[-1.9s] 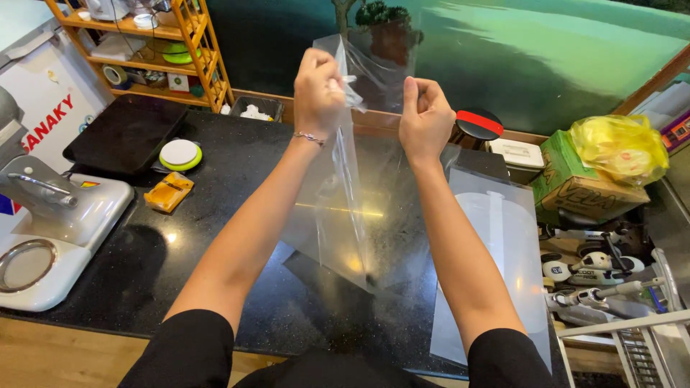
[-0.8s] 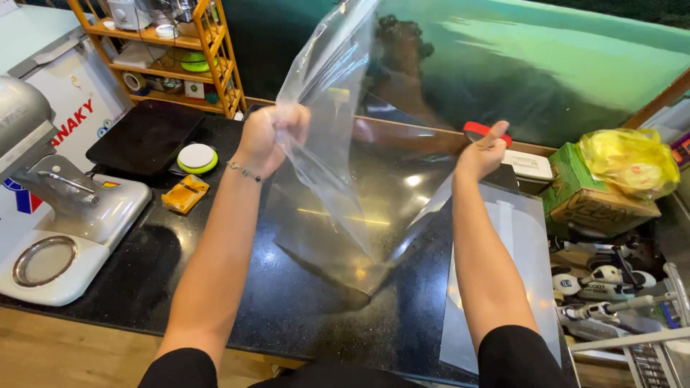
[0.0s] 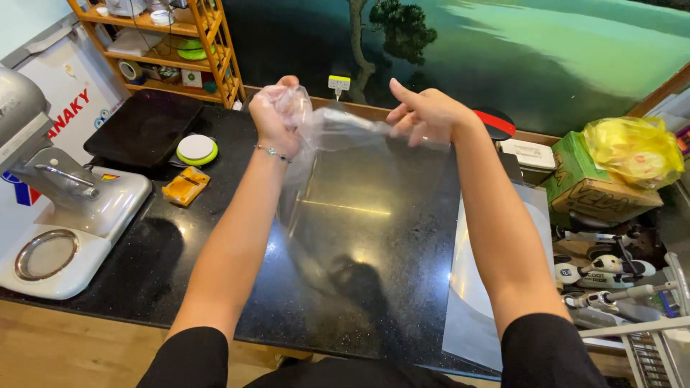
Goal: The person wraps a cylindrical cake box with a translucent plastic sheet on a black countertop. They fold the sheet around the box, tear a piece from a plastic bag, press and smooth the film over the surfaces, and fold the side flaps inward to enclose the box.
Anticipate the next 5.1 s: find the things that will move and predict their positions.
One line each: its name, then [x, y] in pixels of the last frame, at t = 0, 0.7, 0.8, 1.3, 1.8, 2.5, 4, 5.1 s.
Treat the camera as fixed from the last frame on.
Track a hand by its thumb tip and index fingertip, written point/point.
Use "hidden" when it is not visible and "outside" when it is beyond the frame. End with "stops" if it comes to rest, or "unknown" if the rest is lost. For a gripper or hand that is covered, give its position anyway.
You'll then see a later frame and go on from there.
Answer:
clear stiff plastic sheet: [361, 199] [359, 197] [359, 198] [336, 201] [350, 207] [342, 192] [369, 161] [367, 169]
thin crinkly protective film: [313, 124] [343, 143] [354, 149] [365, 151] [364, 136] [343, 123] [340, 156] [241, 139]
left hand: [283, 84]/[293, 84] [314, 108]/[323, 113] [333, 122]/[338, 125] [353, 150]/[350, 144] [345, 125]/[336, 137] [331, 109]/[329, 113] [318, 169]/[321, 148] [201, 147]/[214, 149]
right hand: [396, 79]/[395, 121] [426, 177]/[427, 171] [434, 180]/[437, 171] [445, 151]/[463, 127] [442, 127]/[473, 102] [444, 110]/[481, 86] [460, 126]/[462, 140] [481, 128]/[470, 145]

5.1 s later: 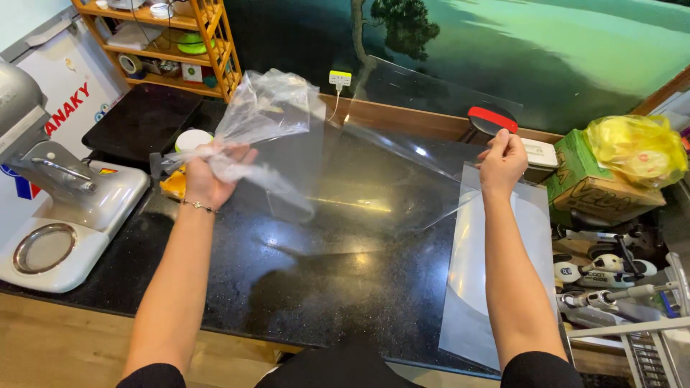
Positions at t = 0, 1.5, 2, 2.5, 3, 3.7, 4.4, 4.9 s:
clear stiff plastic sheet: [383, 167] [370, 157] [376, 154] [384, 133] [402, 128] [558, 202] [497, 281] [517, 296]
thin crinkly protective film: [259, 135] [340, 108] [339, 115] [297, 132] [252, 154] [248, 178] [306, 207] [384, 229]
left hand: [220, 143]/[232, 144] [328, 107]/[326, 94] [323, 114]/[340, 108] [281, 145]/[278, 125] [237, 177]/[226, 155] [244, 208]/[246, 209] [290, 210]/[291, 200] [362, 219]/[372, 220]
right hand: [501, 128]/[488, 146] [362, 140]/[375, 131] [390, 124]/[403, 120] [442, 106]/[460, 105] [492, 91]/[514, 66] outside [541, 346]/[568, 338] [551, 324]/[560, 305]

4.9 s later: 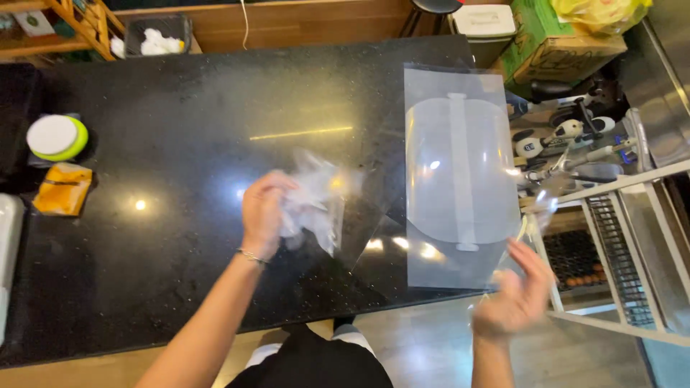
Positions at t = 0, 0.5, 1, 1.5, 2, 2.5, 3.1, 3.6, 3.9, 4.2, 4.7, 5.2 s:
clear stiff plastic sheet: [469, 226] [441, 206] [441, 206] [441, 206] [441, 206] [441, 206] [441, 206] [441, 206] [441, 206] [471, 199] [436, 183] [443, 177]
thin crinkly protective film: [310, 199] [252, 198] [263, 207] [250, 217] [238, 225] [226, 232] [69, 14] hidden hidden hidden hidden hidden
left hand: [282, 195]/[293, 193] [262, 198]/[253, 185] [251, 235]/[259, 209] [240, 225]/[239, 205] [217, 201]/[222, 178] [216, 241]/[214, 230] [191, 242]/[197, 239] [337, 243]/[335, 231] [422, 259]/[418, 247] [534, 245]/[510, 234] [495, 235]/[493, 234] [503, 248]/[496, 255]
right hand: [503, 271]/[510, 249] [276, 191]/[256, 195] [263, 183]/[248, 185] [257, 203]/[260, 211] [237, 185]/[216, 187] [239, 215]/[240, 243] [179, 16]/[183, 33] [500, 152]/[496, 147] [552, 257]/[550, 256] [456, 320]/[478, 314] [505, 293]/[502, 291] [512, 260]/[506, 262]

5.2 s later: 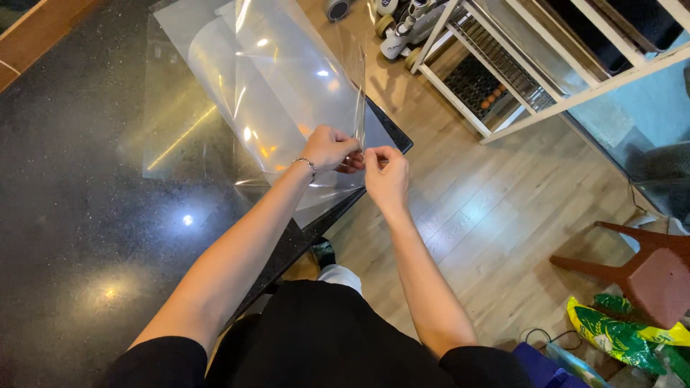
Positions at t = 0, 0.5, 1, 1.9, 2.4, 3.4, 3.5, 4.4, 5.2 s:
clear stiff plastic sheet: [259, 113] [260, 117] [257, 110] [257, 122] [265, 125] [256, 120] [252, 121] [256, 124] [260, 129]
left hand: [358, 142]/[358, 154] [358, 142]/[358, 157] [346, 151]/[351, 165] [344, 153]/[348, 170] [335, 155]/[335, 162] [336, 155]/[333, 165] [343, 156]/[331, 164] [353, 126]/[352, 127] [354, 132]/[355, 131]
right hand: [367, 150]/[369, 154] [364, 151]/[367, 153] [352, 159]/[357, 164] [349, 163]/[354, 164] [343, 161]/[346, 155] [342, 161]/[345, 159] [344, 160]/[350, 158] [401, 34]/[405, 52] [372, 121]/[374, 128]

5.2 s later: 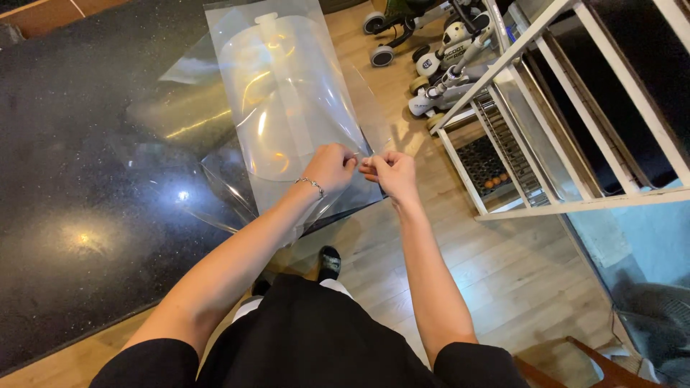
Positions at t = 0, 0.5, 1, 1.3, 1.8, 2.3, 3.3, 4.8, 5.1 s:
clear stiff plastic sheet: [270, 129] [271, 134] [270, 133] [271, 133] [272, 131] [270, 132] [274, 128] [287, 128] [280, 129]
left hand: [351, 161]/[353, 161] [359, 167]/[361, 167] [365, 173]/[371, 168] [365, 175]/[372, 171] [361, 161]/[364, 168] [367, 165]/[367, 166] [365, 159]/[365, 155] [370, 164]/[368, 149] [369, 164]/[370, 156]
right hand: [372, 157]/[371, 164] [372, 163]/[373, 168] [372, 159]/[378, 164] [374, 163]/[389, 161] [369, 162]/[367, 169] [377, 162]/[372, 165] [385, 158]/[369, 171] [378, 160]/[366, 165] [381, 164]/[369, 174]

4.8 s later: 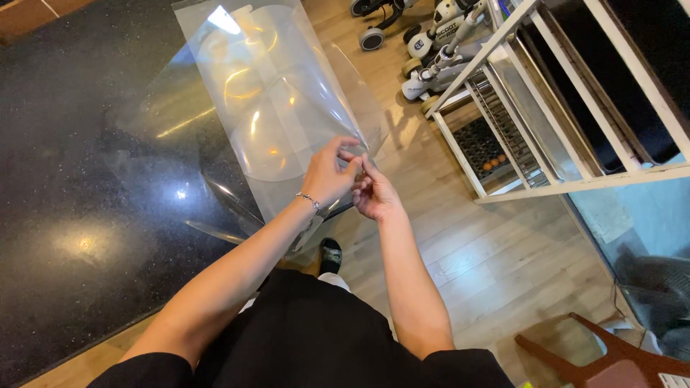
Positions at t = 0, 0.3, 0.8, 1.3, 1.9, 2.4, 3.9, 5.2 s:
clear stiff plastic sheet: [270, 129] [263, 130] [257, 129] [233, 135] [256, 139] [284, 150] [268, 142] [272, 150]
left hand: [358, 160]/[355, 144] [357, 160]/[358, 151] [352, 159]/[354, 144] [234, 162]/[225, 151] [162, 178]/[161, 183] [274, 54]/[257, 42] [338, 153]/[337, 146] [353, 164]/[349, 172]
right hand: [367, 154]/[355, 160] [371, 158]/[360, 168] [362, 151]/[350, 159] [343, 63]/[357, 60] [342, 75]/[347, 78] [317, 217]/[324, 214] [389, 197]/[389, 195] [366, 167]/[363, 170]

